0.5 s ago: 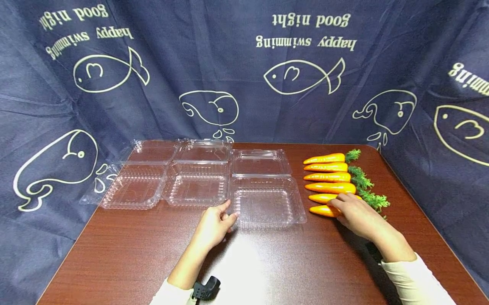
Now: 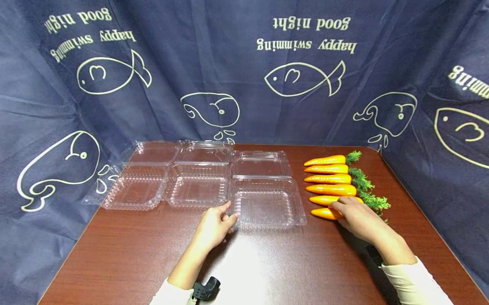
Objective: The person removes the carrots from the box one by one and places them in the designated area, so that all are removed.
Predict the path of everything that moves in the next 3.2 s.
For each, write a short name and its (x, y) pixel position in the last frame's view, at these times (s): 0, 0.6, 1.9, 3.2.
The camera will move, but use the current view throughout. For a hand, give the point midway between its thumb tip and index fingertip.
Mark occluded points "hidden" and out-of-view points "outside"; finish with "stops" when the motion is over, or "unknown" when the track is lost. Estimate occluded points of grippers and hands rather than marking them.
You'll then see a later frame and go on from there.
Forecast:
clear plastic clamshell box: (264, 190) (264, 189) (266, 182) (264, 175)
left hand: (238, 209) (238, 208) (241, 207) (242, 197)

